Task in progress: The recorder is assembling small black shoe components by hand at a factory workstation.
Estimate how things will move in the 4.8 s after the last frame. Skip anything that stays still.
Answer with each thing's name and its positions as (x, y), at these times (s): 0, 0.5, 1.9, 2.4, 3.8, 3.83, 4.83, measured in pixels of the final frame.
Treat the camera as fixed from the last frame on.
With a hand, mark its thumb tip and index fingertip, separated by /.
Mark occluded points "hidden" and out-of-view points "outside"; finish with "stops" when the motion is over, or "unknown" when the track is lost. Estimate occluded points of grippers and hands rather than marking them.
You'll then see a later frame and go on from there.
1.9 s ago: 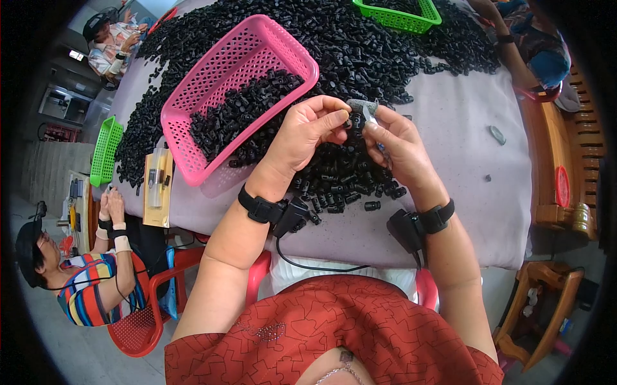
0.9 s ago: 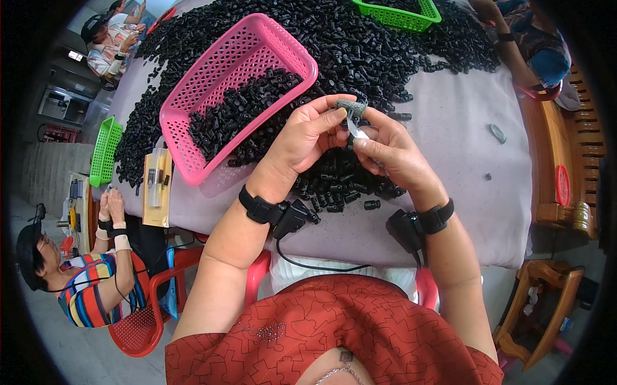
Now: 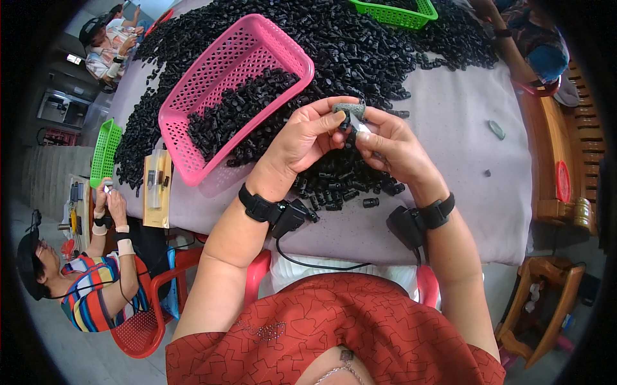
small black plastic part: (345, 121) (343, 125) (312, 88) hidden hidden hidden hidden
left hand: (340, 113)/(355, 100) (339, 111)/(355, 100) (307, 93)/(304, 80) (339, 124)/(344, 109) (348, 149)/(350, 138) (348, 149)/(351, 138) (343, 108)/(346, 105)
right hand: (357, 131)/(343, 115) (356, 139)/(340, 114) (364, 119)/(358, 123) (365, 118)/(354, 117) (366, 116)/(359, 120) (365, 116)/(359, 120) (361, 122)/(355, 116)

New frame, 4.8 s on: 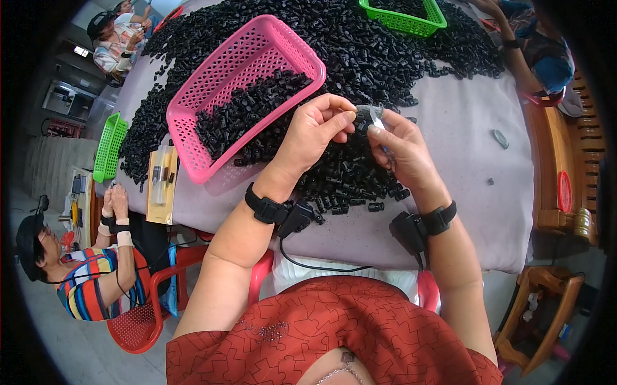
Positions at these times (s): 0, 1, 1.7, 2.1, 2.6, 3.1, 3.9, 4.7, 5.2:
small trimming knife: (382, 136) (375, 137) (368, 142) (371, 142) (369, 142) (374, 137) (370, 142) (379, 132) (385, 134)
small black plastic part: (352, 118) (354, 116) (354, 119) (354, 123) (352, 126) (356, 126) (355, 124) (357, 125) (305, 88)
left hand: (352, 112)/(355, 109) (346, 113)/(353, 112) (344, 111)/(356, 120) (346, 112)/(359, 120) (347, 113)/(358, 121) (349, 116)/(358, 121) (348, 113)/(357, 118) (350, 118)/(363, 117) (307, 92)/(317, 83)
right hand: (370, 127)/(363, 121) (368, 130)/(357, 111) (362, 142)/(352, 112) (365, 140)/(352, 111) (364, 142)/(350, 115) (366, 134)/(355, 120) (363, 140)/(351, 113) (374, 122)/(361, 110) (376, 123)/(367, 114)

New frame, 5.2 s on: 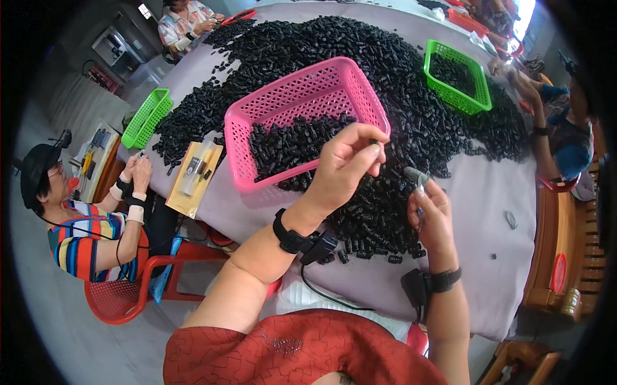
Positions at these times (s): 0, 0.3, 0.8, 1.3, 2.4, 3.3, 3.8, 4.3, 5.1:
small trimming knife: (420, 198) (421, 198) (422, 201) (418, 196) (405, 205) stops
left hand: (376, 147)/(386, 142) (332, 112)/(343, 108) (393, 181)/(397, 171) (391, 208)/(393, 198) (393, 172)/(402, 169) stops
right hand: (417, 187)/(410, 176) (418, 188)/(411, 178) (419, 188)/(411, 179) (416, 186)/(408, 179) (402, 204)/(397, 173) (402, 202)/(395, 173) (403, 199)/(394, 176) stops

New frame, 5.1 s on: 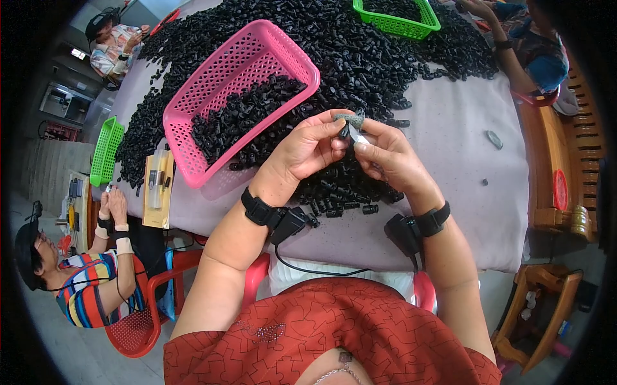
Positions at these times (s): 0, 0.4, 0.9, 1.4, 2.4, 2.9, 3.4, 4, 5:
small trimming knife: (362, 144) (360, 148) (366, 150) (373, 147) (375, 139) (374, 139) (369, 140) (359, 147) (363, 144)
small black plastic part: (344, 130) (343, 130) (349, 131) (275, 77) hidden hidden hidden hidden hidden
small black plastic part: hidden hidden hidden hidden hidden (352, 126) (335, 113) (347, 124) (347, 130)
left hand: (338, 119)/(352, 113) (338, 118)/(353, 112) (344, 120)/(353, 111) (275, 83)/(273, 74) (349, 146)/(349, 135) (345, 123)/(350, 118) (329, 106)/(337, 103) (341, 115)/(350, 107) (344, 119)/(358, 110)
right hand: (355, 144)/(341, 124) (355, 146)/(341, 124) (358, 147)/(345, 123) (362, 137)/(349, 119) (368, 128)/(359, 126) (366, 128)/(356, 122) (362, 130)/(352, 116) (354, 144)/(343, 121) (357, 141)/(344, 125)

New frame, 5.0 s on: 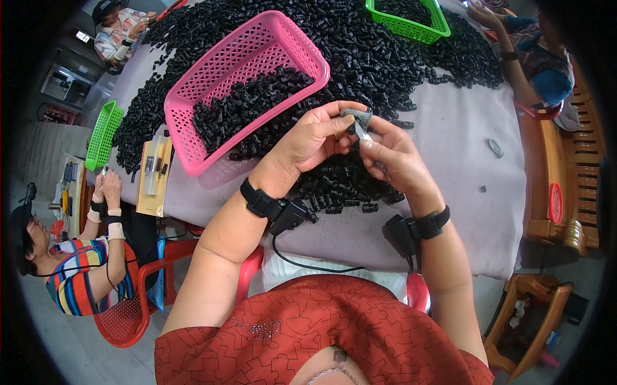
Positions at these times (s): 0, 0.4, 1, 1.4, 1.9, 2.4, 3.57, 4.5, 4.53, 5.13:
small trimming knife: (367, 142) (368, 141) (369, 137) (367, 139) (368, 139) (386, 131) (384, 134) (391, 153) (392, 154) (412, 187)
left hand: (350, 115)/(364, 108) (350, 115)/(366, 109) (349, 114)/(362, 109) (351, 116)/(362, 108) (351, 119)/(367, 111) (347, 115)/(362, 107) (358, 150)/(361, 135) (357, 161)/(357, 149) (357, 161)/(357, 149) (362, 141)/(363, 145)
right hand: (362, 138)/(349, 122) (362, 135)/(350, 121) (365, 132)/(355, 124) (362, 137)/(352, 122) (362, 136)/(351, 121) (380, 119)/(372, 116) (379, 120)/(375, 124) (385, 140)/(381, 142) (387, 141)/(382, 142) (409, 174)/(399, 162)

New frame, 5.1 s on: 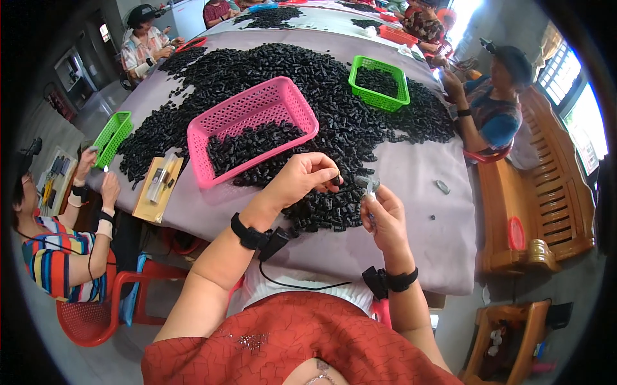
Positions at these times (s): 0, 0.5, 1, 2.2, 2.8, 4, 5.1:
small trimming knife: (370, 204) (359, 254) (332, 260) (337, 265) (339, 260) (344, 246) (345, 245)
small black plastic part: (336, 180) (291, 234) (316, 242) (320, 245) (321, 246) (301, 227) hidden
left hand: (336, 171)/(337, 175) (290, 219)/(300, 223) (309, 233)/(321, 226) (316, 235)/(329, 224) (318, 236)/(330, 225) (293, 221)/(304, 212) (284, 231)/(280, 225)
right hand: (368, 194)/(361, 188) (350, 254)/(343, 215) (327, 262)/(319, 228) (333, 270)/(322, 244) (335, 264)/(321, 238) (340, 237)/(335, 236) (340, 238)/(335, 237)

